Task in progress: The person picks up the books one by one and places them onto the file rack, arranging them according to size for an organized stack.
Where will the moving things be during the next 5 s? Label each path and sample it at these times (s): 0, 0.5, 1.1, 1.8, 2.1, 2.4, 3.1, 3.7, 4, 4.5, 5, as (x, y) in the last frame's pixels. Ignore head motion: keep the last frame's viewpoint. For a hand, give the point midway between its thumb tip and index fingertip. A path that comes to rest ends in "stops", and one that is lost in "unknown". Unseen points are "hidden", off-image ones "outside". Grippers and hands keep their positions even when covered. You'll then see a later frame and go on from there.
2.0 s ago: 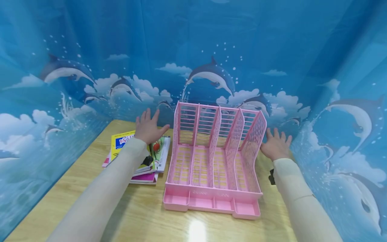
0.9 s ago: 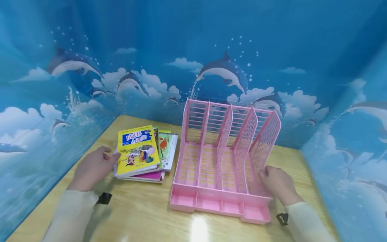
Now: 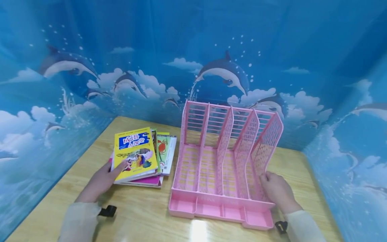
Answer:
yellow book with blue title panel: (134, 154) (134, 155) (132, 156) (130, 150) (117, 130) (121, 135) (130, 143) (125, 140) (162, 149) (190, 139) (199, 141)
left hand: (121, 159) (121, 160) (119, 161) (109, 151) (101, 142) unknown

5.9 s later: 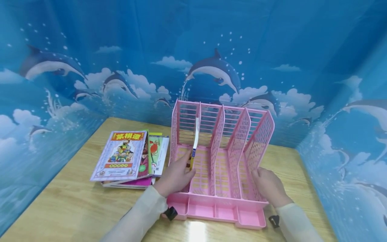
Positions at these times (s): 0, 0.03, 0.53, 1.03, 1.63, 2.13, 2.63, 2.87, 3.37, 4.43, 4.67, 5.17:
yellow book with blue title panel: (194, 146) (194, 146) (195, 147) (194, 147) (179, 151) stops
lavender book with red title banner: (122, 155) (122, 155) (122, 155) (122, 155) (122, 155) (120, 155) (121, 155) (121, 153) (94, 129) (135, 154) (144, 156) (173, 141)
left hand: (194, 158) (195, 159) (196, 163) (193, 162) (133, 150) (106, 163) (104, 163) (103, 162) (102, 147) (150, 167) (160, 169) (182, 160)

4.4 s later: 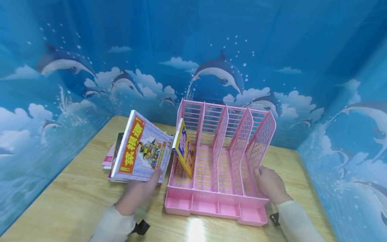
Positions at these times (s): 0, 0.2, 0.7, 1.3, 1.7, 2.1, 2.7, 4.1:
lavender book with red title banner: (143, 149) (152, 151) (181, 138) (199, 145) (199, 146) (199, 146) (198, 145) (191, 145)
dark detective comic book: (117, 152) (117, 152) (117, 152) (117, 152) (117, 152) (117, 152) (117, 152) (136, 152)
left hand: (156, 163) (166, 164) (187, 156) (196, 158) (194, 160) (194, 164) (194, 165) (114, 158)

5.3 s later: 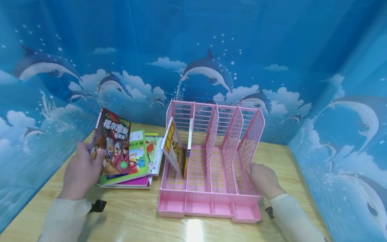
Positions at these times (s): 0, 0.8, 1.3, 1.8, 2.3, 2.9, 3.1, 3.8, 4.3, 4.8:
dark detective comic book: (112, 143) (110, 136) (109, 141) (122, 148) (156, 143) (162, 153) (173, 147) (188, 149) stops
left hand: (95, 150) (114, 156) (112, 159) (129, 154) (165, 153) (173, 159) (179, 157) (184, 162) stops

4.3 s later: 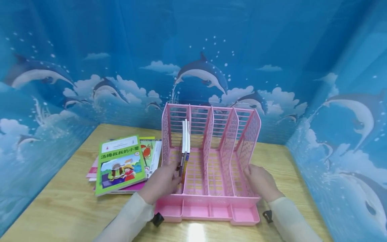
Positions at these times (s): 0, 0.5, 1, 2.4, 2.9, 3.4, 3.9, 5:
dark detective comic book: (183, 153) (180, 153) (169, 157) stops
green and white storybook: (120, 164) (120, 164) (120, 164) (118, 166) (113, 167) (104, 169) (98, 150) (123, 150)
left hand: (181, 168) (178, 167) (138, 158) (94, 169) (92, 168) (82, 166) (106, 158) (131, 161)

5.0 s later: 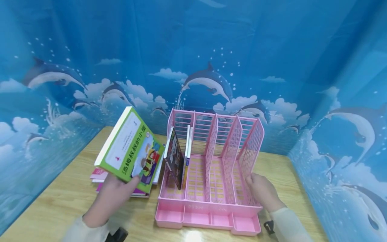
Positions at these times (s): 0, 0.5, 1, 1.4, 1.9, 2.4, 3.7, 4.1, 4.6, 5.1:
green and white storybook: (131, 151) (144, 155) (169, 150) (183, 155) (181, 152) (176, 153) stops
pink book with illustrated houses: (100, 172) (100, 172) (100, 172) (100, 172) (100, 172) (100, 172) (126, 161) (126, 161) (122, 160) (111, 134)
left hand: (136, 163) (151, 169) (174, 162) (182, 166) (180, 162) (164, 168) (100, 168) (100, 168) (95, 164) (89, 139)

